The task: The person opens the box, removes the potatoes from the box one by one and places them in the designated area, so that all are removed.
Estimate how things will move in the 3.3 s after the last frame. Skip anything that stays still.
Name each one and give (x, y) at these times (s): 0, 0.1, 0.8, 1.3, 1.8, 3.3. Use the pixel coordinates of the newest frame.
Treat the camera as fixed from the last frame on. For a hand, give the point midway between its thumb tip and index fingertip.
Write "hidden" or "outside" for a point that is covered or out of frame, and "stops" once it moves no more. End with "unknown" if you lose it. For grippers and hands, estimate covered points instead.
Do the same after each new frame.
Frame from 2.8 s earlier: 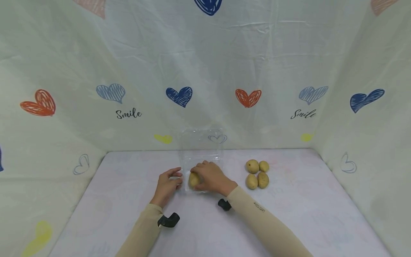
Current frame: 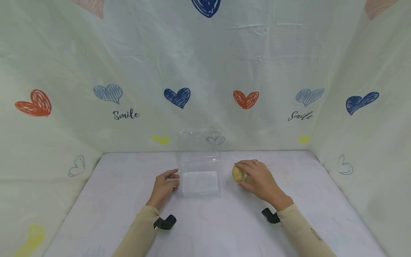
yellow potato: (238, 173) (242, 172) (263, 168) (270, 166) (273, 167) (273, 170)
right hand: (236, 176) (240, 175) (261, 170) (268, 169) (272, 168) (273, 170)

